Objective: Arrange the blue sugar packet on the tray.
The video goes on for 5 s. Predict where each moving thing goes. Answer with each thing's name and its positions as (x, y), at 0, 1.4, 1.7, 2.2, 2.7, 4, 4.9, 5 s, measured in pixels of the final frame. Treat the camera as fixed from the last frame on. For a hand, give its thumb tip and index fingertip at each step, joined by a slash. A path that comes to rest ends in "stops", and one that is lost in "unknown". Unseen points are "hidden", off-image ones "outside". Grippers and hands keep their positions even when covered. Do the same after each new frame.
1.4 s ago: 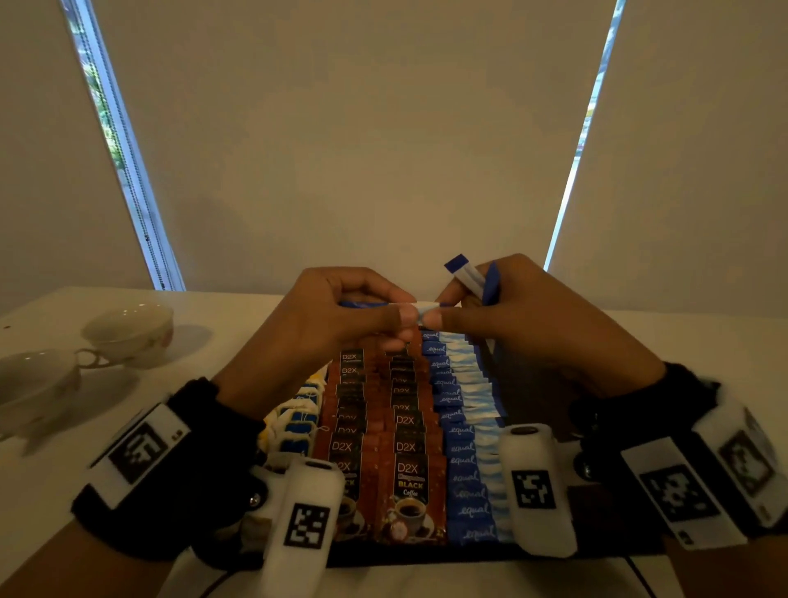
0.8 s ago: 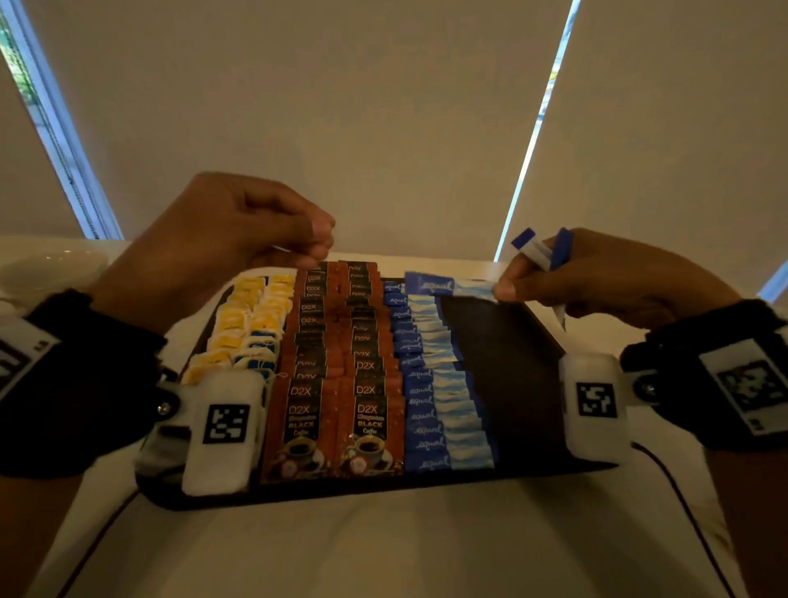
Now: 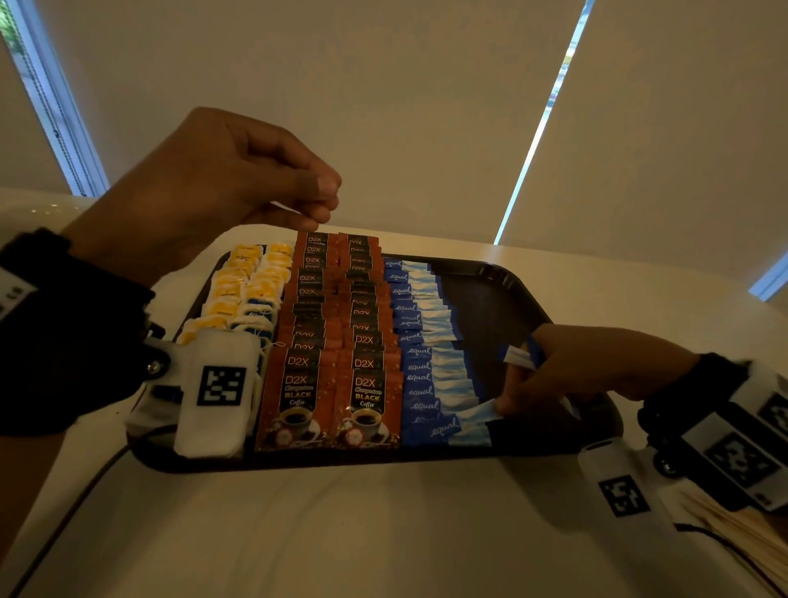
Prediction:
blue sugar packet: (465, 420) (448, 436) stops
blue sugar packet: (522, 360) (420, 251) (411, 234) (388, 252) (399, 242) (434, 369) hidden hidden
blue sugar packet: (537, 353) (488, 287) (519, 226) (512, 207) (496, 226) (520, 318) (411, 265) (402, 250)
left hand: (336, 182)/(346, 183) (405, 227)/(399, 218) (423, 230)/(417, 210) (428, 247)/(412, 242) (400, 214)/(402, 224) (308, 148)/(311, 160) (374, 214)/(383, 228) (361, 208)/(372, 223)
right hand: (490, 405)/(502, 406) (449, 213)/(439, 276) (462, 227)/(458, 254) (433, 220)/(436, 234) (421, 240)/(420, 259) (475, 366)/(478, 362) (436, 289)/(427, 289) (435, 272)/(429, 281)

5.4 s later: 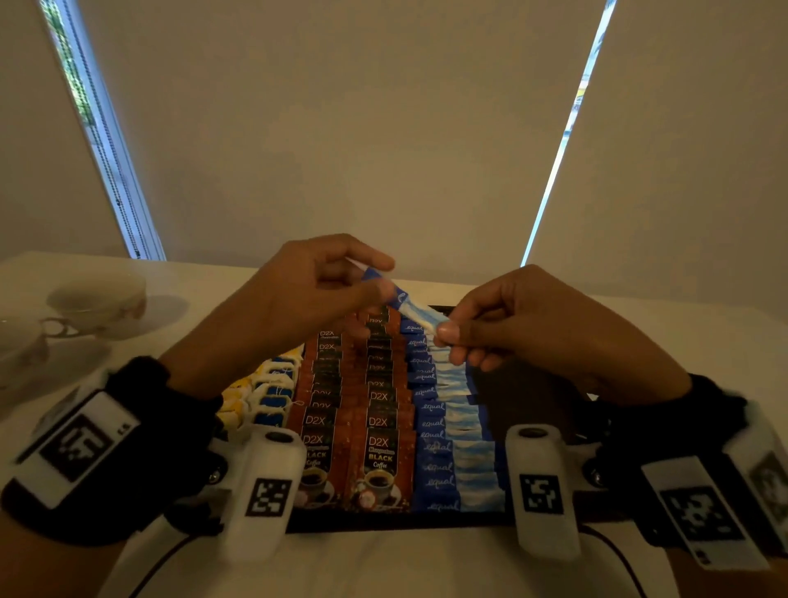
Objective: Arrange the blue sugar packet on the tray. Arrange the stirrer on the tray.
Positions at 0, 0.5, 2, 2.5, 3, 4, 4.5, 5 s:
blue sugar packet: (409, 306) (419, 322) (448, 419) (448, 419) hidden hidden hidden hidden
left hand: (394, 289)/(392, 275) (425, 331)/(420, 325) (366, 303)/(365, 298) (362, 284)/(365, 283) unknown
right hand: (436, 330)/(437, 338) (420, 321)/(418, 334) (490, 415)/(493, 420) (521, 394)/(514, 394) unknown

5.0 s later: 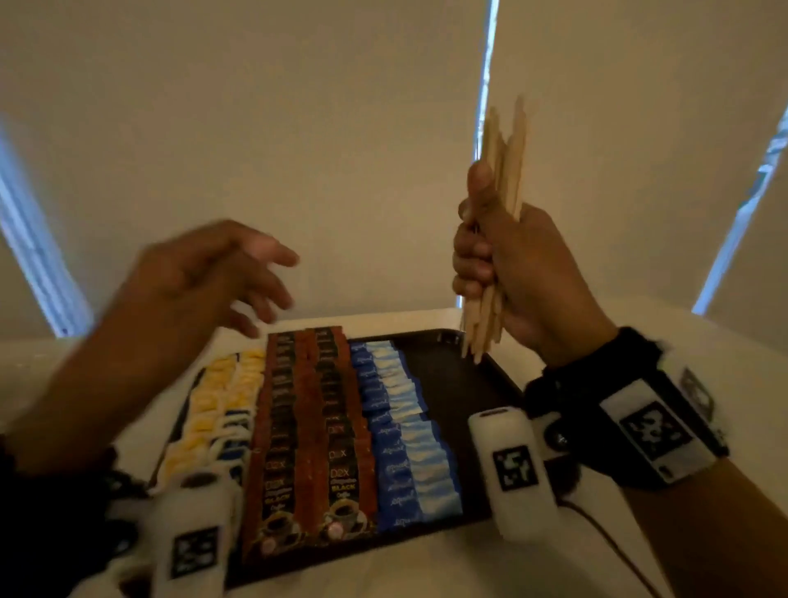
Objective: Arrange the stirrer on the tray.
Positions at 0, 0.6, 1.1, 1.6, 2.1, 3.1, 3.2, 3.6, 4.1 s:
bundle of wooden stirrers: hidden (285, 304) (273, 303) (344, 269) (326, 297) (269, 301) (268, 297) (269, 296) (282, 304)

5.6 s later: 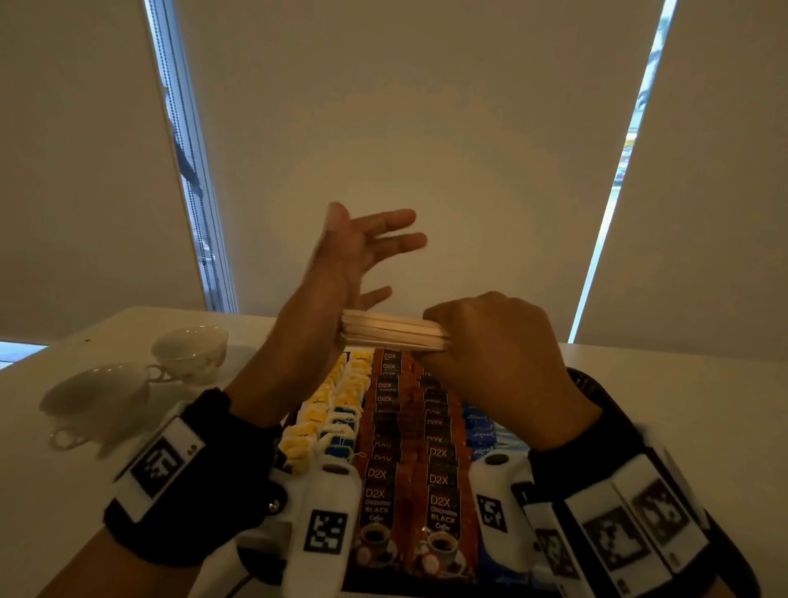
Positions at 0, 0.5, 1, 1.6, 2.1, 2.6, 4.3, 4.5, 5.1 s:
bundle of wooden stirrers: (419, 334) (412, 337) (421, 357) (441, 349) (452, 345) (417, 334) (457, 398) (639, 417) (585, 436)
left hand: (334, 198)/(418, 222) (446, 337)/(438, 301) (428, 376)/(424, 346) (455, 387)/(435, 351) (451, 355)/(416, 360) (422, 346)/(379, 360) (460, 327)/(452, 384) (406, 253)/(430, 292) (370, 238)/(394, 282)
right hand: (402, 345)/(425, 361) (408, 336)/(435, 357) (411, 343)/(421, 351) (497, 247)/(469, 302) (482, 243)/(438, 294) (410, 330)/(413, 320) (452, 420)/(460, 430) (587, 389)/(601, 414) (580, 420)/(597, 406)

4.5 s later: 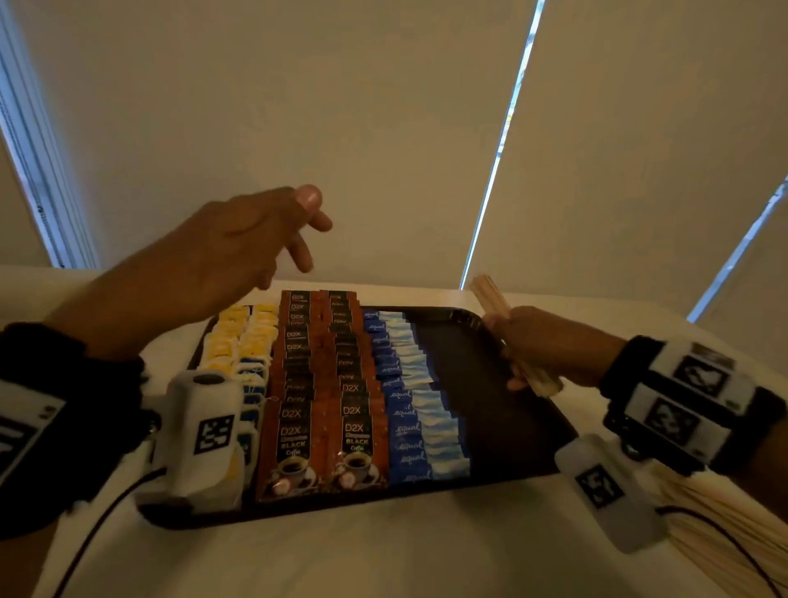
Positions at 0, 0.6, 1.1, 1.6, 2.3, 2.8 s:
bundle of wooden stirrers: (515, 335) (475, 361) (476, 377) stops
left hand: (317, 181)/(341, 226) (277, 160)/(304, 214) (288, 179)/(304, 224) (293, 179)/(304, 228) (298, 197)/(309, 234) (292, 192)/(307, 237)
right hand: (478, 317)/(487, 337) (471, 348)/(484, 337) (460, 376)/(476, 368) (463, 364)/(477, 348) (464, 377)/(479, 354) (469, 369)/(489, 359)

